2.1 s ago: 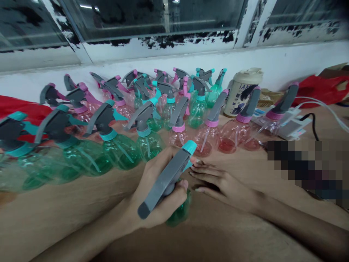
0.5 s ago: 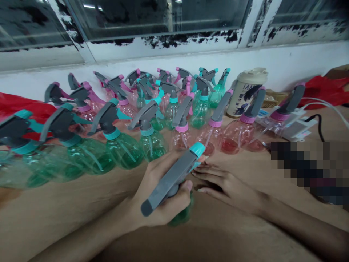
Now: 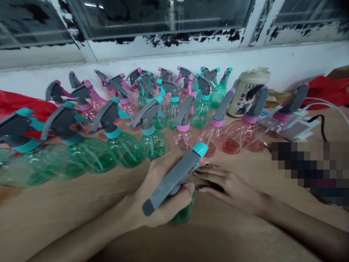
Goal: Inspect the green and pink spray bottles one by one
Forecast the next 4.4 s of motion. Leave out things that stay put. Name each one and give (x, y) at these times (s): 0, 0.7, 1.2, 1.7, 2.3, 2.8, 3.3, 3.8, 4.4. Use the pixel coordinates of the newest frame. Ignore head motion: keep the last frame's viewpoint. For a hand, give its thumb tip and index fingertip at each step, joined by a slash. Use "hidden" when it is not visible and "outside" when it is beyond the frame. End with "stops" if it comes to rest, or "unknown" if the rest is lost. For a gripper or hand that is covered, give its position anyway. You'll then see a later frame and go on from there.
green spray bottle with grey and teal trigger: (177, 192) (176, 193) (178, 191) (178, 188) (175, 185) (178, 182) (140, 199) (58, 228) outside
right hand: (203, 192)/(192, 177) (204, 192)/(193, 176) (203, 193)/(192, 176) (204, 192)/(193, 176) (203, 192)/(191, 177) (200, 205)/(187, 185) (170, 222)/(163, 200) (98, 237)/(101, 219) (57, 237)/(68, 232)

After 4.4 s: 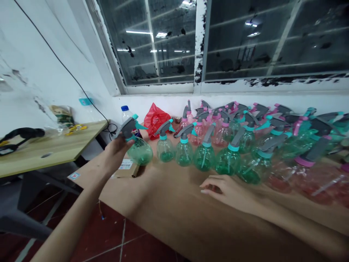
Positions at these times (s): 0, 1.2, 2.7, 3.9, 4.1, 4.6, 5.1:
green spray bottle with grey and teal trigger: (137, 144) (148, 143) (153, 139) stops
green spray bottle with grey and teal trigger: (165, 144) (165, 144) (245, 205) (315, 200) (306, 195) (310, 194) (314, 196)
left hand: (136, 141)/(138, 142) (143, 140)/(142, 134) (269, 218)/(235, 200) (336, 191)/(340, 188) (321, 184)/(321, 185) (319, 187)/(326, 188) (328, 188)/(328, 189)
right hand: (204, 190)/(202, 191) (212, 196)/(209, 196) (262, 244)/(245, 191) (325, 250)/(304, 191) (329, 229)/(311, 206) (325, 228)/(305, 211) (327, 228)/(306, 209)

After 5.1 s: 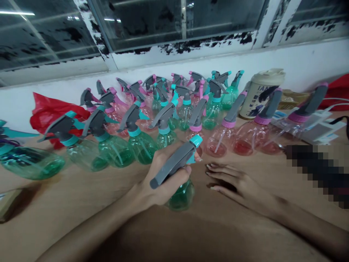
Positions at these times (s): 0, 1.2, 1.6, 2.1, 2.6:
left hand: (188, 167)/(187, 169) (190, 170)/(195, 159) (192, 167)/(195, 165) (195, 172)/(204, 152) (197, 180)/(203, 158)

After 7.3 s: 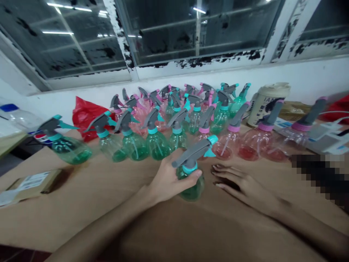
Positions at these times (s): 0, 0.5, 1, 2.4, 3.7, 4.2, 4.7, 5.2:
green spray bottle with grey and teal trigger: (190, 173) (121, 188) hidden (90, 149) (89, 142) stops
green spray bottle with grey and teal trigger: (110, 141) (110, 141) (110, 141) (108, 150) (165, 184) (172, 176) (178, 168) (177, 166)
left hand: (198, 171)/(194, 165) (117, 187)/(118, 171) unknown
right hand: (221, 185)/(212, 175) (199, 187)/(196, 180) (101, 167)/(106, 151) (100, 155)/(113, 138) (177, 202)/(179, 173) (211, 183)/(207, 176) (212, 181)/(208, 177) (214, 181)/(207, 171)

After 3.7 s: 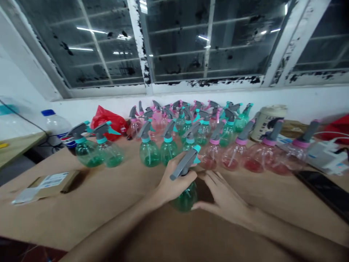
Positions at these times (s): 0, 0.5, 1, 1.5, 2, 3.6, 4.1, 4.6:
green spray bottle with grey and teal trigger: (184, 186) (190, 179) (195, 172) (195, 171) (195, 171) (197, 169) stops
right hand: (193, 205)/(193, 178) (222, 191)/(218, 184) (223, 189)/(219, 185) (224, 189)/(218, 180) (225, 190)/(218, 180) (226, 189)/(218, 179) (225, 193)/(216, 184) (225, 193)/(216, 183)

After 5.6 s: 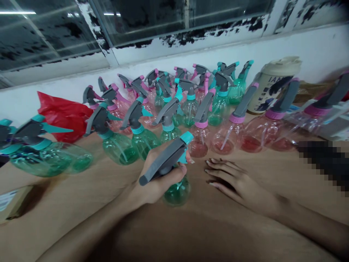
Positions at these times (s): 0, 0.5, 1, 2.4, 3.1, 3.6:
green spray bottle with grey and teal trigger: (173, 175) (175, 173) (175, 173) (173, 180) (86, 196) (78, 166)
left hand: (184, 168)/(189, 163) (184, 165)/(189, 157) (182, 166)/(190, 160) (183, 186)/(178, 152) (78, 200)/(85, 182) (73, 166)/(68, 157)
right hand: (215, 185)/(206, 175) (216, 186)/(206, 176) (216, 186)/(206, 176) (215, 186)/(205, 175) (153, 185)/(154, 177) (94, 164)/(112, 136)

